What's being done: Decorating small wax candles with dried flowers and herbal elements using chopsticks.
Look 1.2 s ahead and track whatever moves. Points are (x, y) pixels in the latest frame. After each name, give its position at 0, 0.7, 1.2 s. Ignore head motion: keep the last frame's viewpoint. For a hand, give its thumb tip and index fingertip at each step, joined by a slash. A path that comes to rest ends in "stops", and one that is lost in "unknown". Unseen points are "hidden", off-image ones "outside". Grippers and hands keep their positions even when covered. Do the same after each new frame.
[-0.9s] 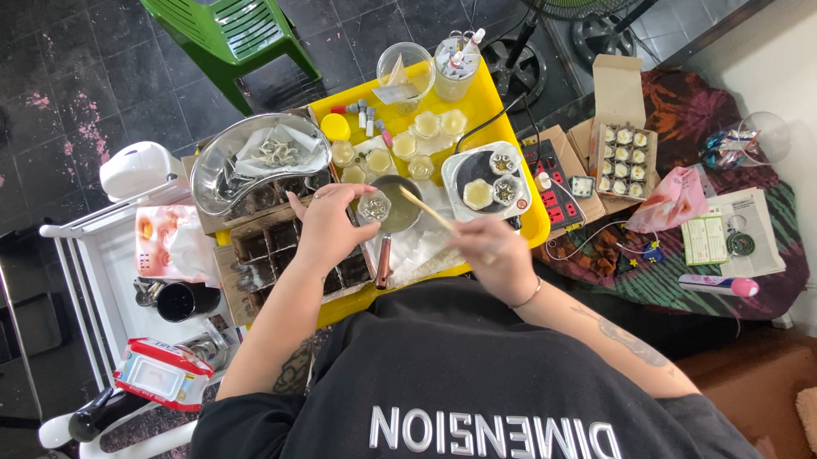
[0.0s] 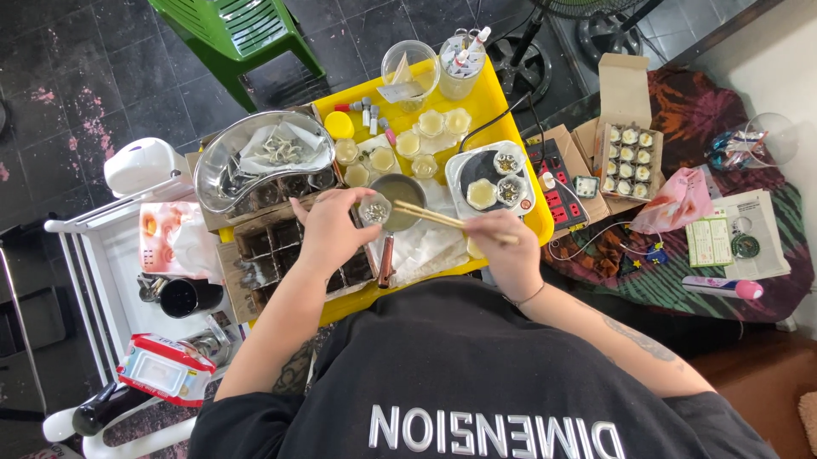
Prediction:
wooden chopsticks: (453, 223) (479, 222) (445, 237)
right hand: (473, 236)/(469, 228) (501, 223)/(499, 219) (486, 289)/(466, 286)

